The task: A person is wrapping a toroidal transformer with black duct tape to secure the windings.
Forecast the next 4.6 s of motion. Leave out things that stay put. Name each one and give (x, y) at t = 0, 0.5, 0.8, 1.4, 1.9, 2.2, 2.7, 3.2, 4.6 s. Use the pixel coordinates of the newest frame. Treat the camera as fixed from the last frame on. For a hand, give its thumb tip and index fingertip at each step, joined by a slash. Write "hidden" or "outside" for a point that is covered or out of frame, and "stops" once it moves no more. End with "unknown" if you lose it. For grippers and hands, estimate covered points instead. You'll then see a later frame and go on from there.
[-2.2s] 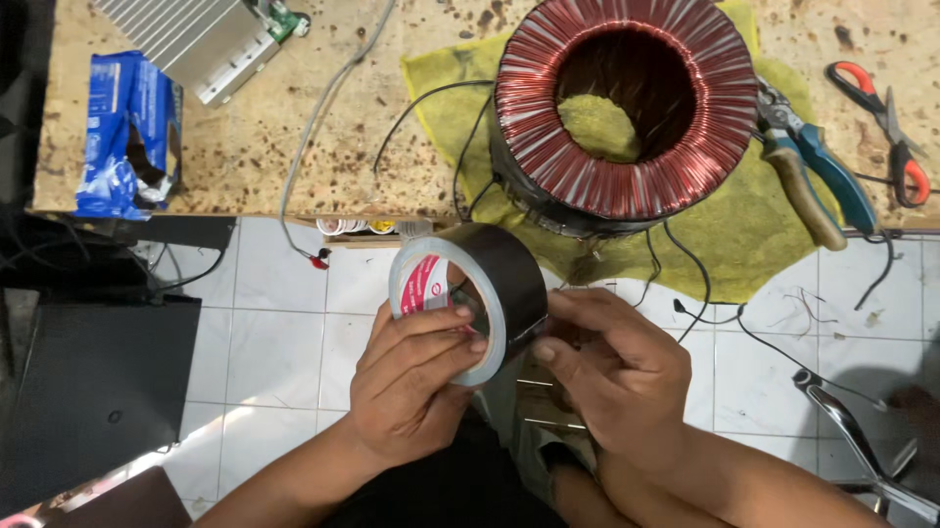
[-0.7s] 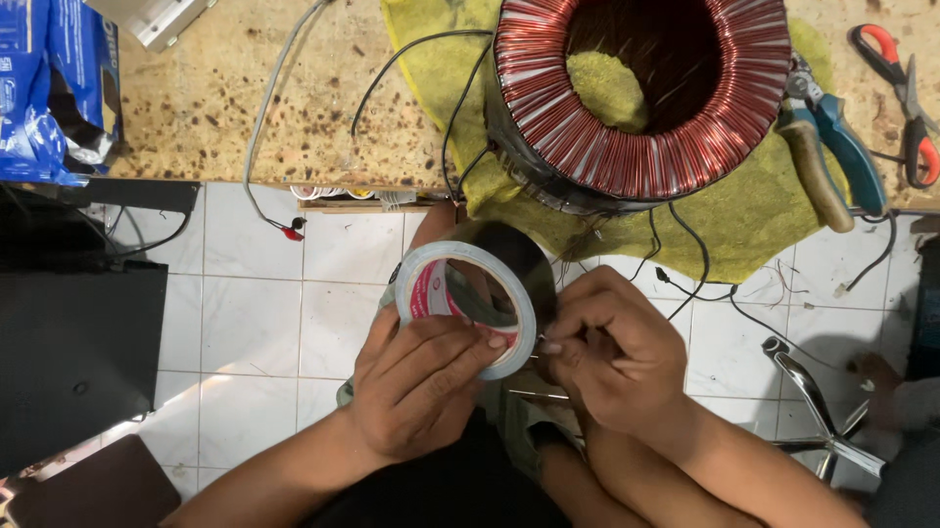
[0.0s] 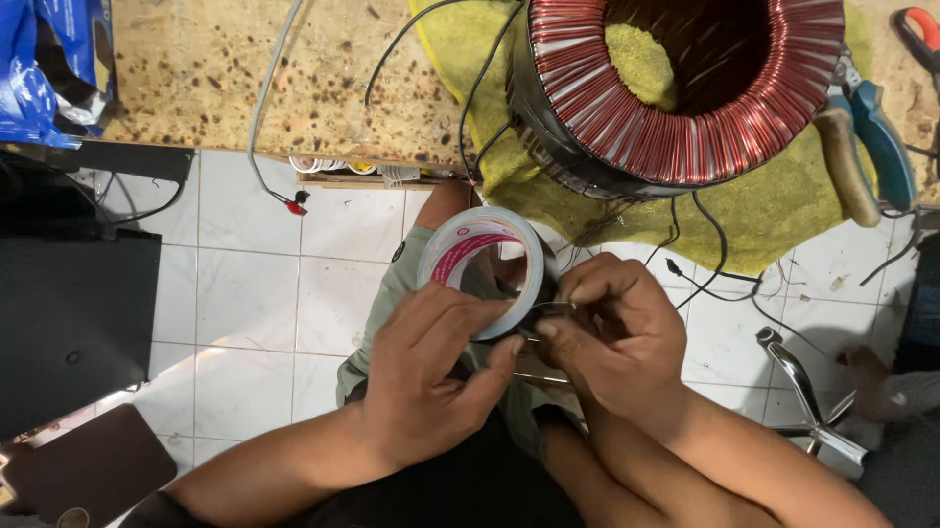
roll of black duct tape: (486, 273) (496, 302) (481, 293) (514, 334) (330, 141) (355, 5) (354, 18) stops
strip of black duct tape: hidden (525, 352) (532, 332) (517, 405) (535, 400) (619, 325) (674, 298) (690, 283) (617, 247)
left hand: (516, 336)/(511, 309) (508, 341)/(497, 336) (506, 333)/(505, 311) (509, 355)/(528, 353) (342, 197)/(335, 166) (406, 46)/(400, 24) (613, 236)/(630, 238) (621, 219)/(607, 258) (600, 240)/(597, 231)
right hand: (549, 321)/(581, 305) (554, 361)/(536, 356) (529, 338)/(577, 252) (534, 417)/(539, 419) (518, 420)/(520, 414) (617, 325)/(632, 310) (697, 293)/(700, 279) (719, 282)/(715, 278) (618, 249)/(615, 244)

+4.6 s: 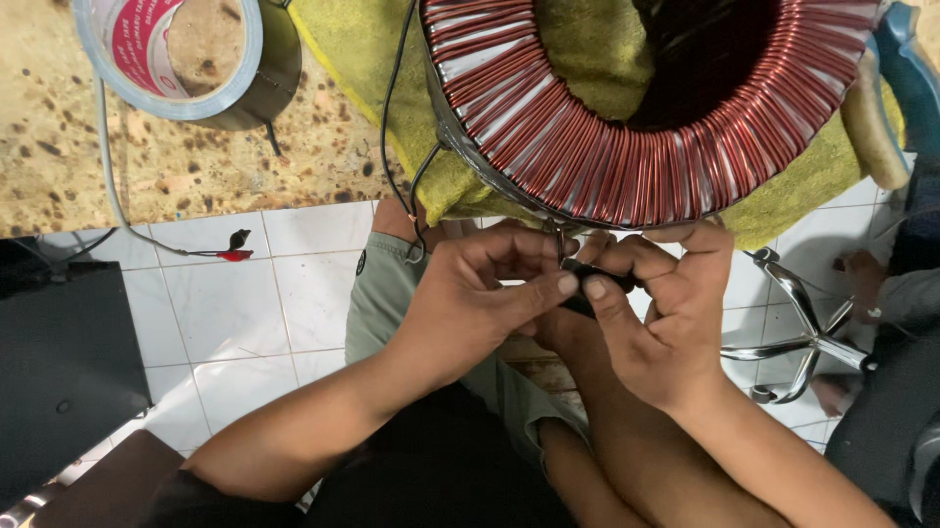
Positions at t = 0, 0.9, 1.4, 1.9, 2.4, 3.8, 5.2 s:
strip of black duct tape: (593, 283) (641, 273) (598, 253) (595, 245) (598, 245) (576, 238) (585, 247)
left hand: (571, 283)/(568, 265) (554, 243)/(563, 245) (558, 239)/(566, 247) (558, 241)/(564, 250) (559, 239)/(564, 241) (562, 239)/(532, 244) (533, 249)/(551, 265)
right hand: (595, 283)/(591, 274) (636, 280)/(656, 287) (590, 271)/(630, 211) (587, 252)/(636, 208) (574, 253)/(623, 213) (573, 257)/(569, 263) (589, 259)/(602, 264)

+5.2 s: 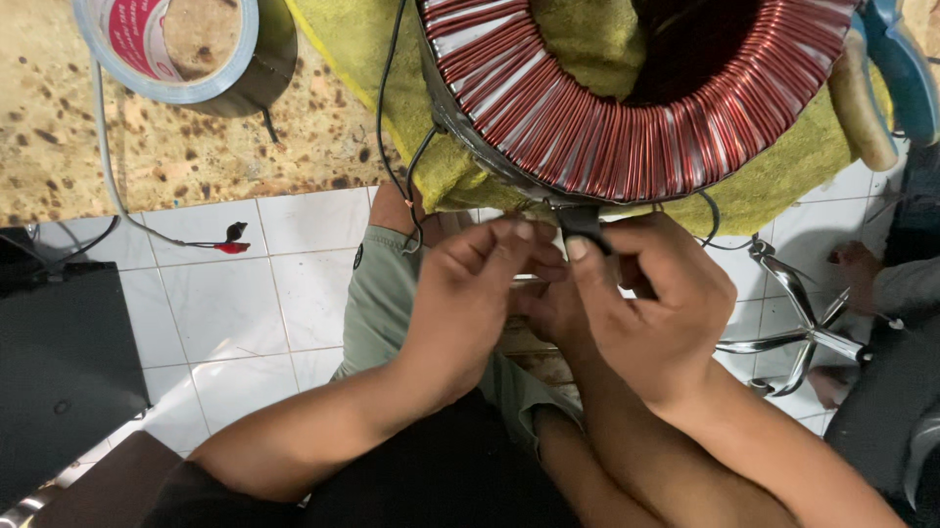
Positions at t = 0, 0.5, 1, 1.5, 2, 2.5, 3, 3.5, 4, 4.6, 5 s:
strip of black duct tape: (580, 227) (588, 227) (579, 220) (568, 220) (566, 225) (563, 232) (584, 235) (568, 224) (557, 235) (565, 233) (579, 243)
left hand: (529, 230)/(547, 246) (571, 232)/(571, 230) (568, 226)/(565, 231) (511, 232)/(494, 303) (548, 228)/(534, 286) (524, 241)/(546, 277) (569, 225)/(562, 262) (552, 225)/(557, 253) (537, 231)/(553, 231) (557, 231)/(581, 224) (574, 232)/(574, 234)
right hand: (584, 239)/(597, 244) (606, 225)/(622, 258) (580, 252)/(591, 236) (565, 231)/(548, 250) (576, 228)/(595, 277) (557, 249)/(579, 250) (602, 228)/(606, 273) (577, 239)/(575, 239) (573, 238)/(569, 259) (607, 251)/(586, 260) (567, 245)/(586, 240)

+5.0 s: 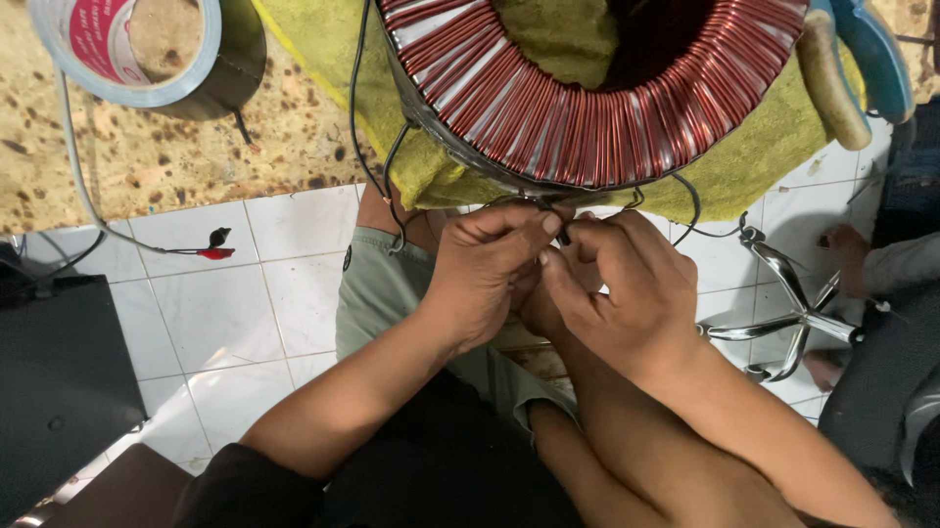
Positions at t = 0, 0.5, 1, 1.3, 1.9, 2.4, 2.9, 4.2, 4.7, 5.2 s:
strip of black duct tape: (561, 232) (559, 232) (535, 221) (542, 226) (536, 217) (539, 220) (539, 217) (535, 201) (545, 200) (538, 209)
left hand: (557, 221)/(556, 223) (549, 209)/(551, 219) (508, 214)/(493, 187) (511, 197)/(505, 193) (527, 207)/(522, 207) (524, 199)/(518, 196) (520, 196)/(515, 195) (523, 212)/(513, 229) (527, 210)/(523, 223) (514, 211)/(519, 215)
right hand: (548, 233)/(567, 228) (602, 226)/(575, 242) (573, 242)/(542, 215) (566, 234)/(539, 201) (537, 198)/(560, 212) (527, 217)/(542, 205) (543, 213)/(540, 203) (547, 212)/(548, 233) (559, 211)/(559, 210) (537, 221)/(556, 211)

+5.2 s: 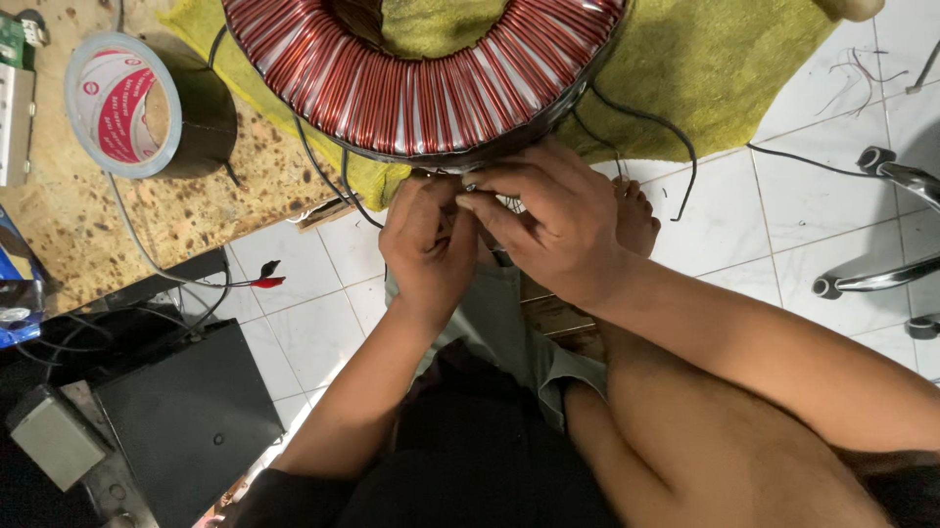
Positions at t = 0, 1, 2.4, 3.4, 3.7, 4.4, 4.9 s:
strip of black duct tape: (468, 185) (466, 183) (453, 185) (450, 191) (443, 193) (480, 185) (464, 191)
left hand: (455, 192)/(460, 195) (458, 196)/(448, 184) (445, 195)/(438, 185) (446, 195)/(428, 183) (433, 203)/(429, 188) (467, 182)/(478, 181) (449, 195)/(425, 177)
right hand: (458, 195)/(475, 182) (477, 172)/(489, 171) (448, 192)/(485, 182) (451, 201)/(464, 187) (452, 197)/(459, 186) (487, 190)/(493, 184) (472, 196)/(480, 185)

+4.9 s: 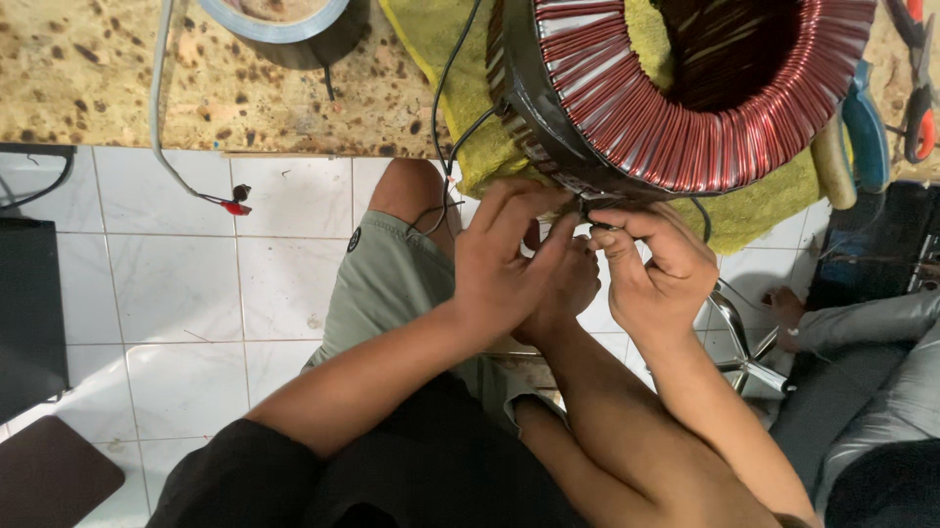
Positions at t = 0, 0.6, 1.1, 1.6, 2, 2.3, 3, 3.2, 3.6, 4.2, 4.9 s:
strip of black duct tape: (590, 214) (587, 212) (599, 211) (617, 205) (611, 207) (590, 204) (578, 203) (578, 202) (578, 206) (570, 214) (588, 197)
left hand: (570, 211)/(566, 187) (578, 213)/(585, 202) (579, 214)/(585, 198) (594, 211)/(595, 205) (581, 208)/(587, 195) (571, 203)/(577, 193) (567, 205)/(561, 192) (562, 205)/(562, 194) (562, 223)/(567, 197) (599, 214)/(575, 211) (579, 200)/(587, 217)
right hand: (601, 221)/(598, 214) (593, 211)/(592, 211) (595, 219)/(634, 205) (650, 221)/(719, 145) (609, 215)/(725, 112) (608, 221)/(703, 100) (565, 218)/(691, 94) (563, 210)/(688, 97) (573, 226)/(683, 101) (637, 211)/(699, 103) (590, 194)/(592, 192)

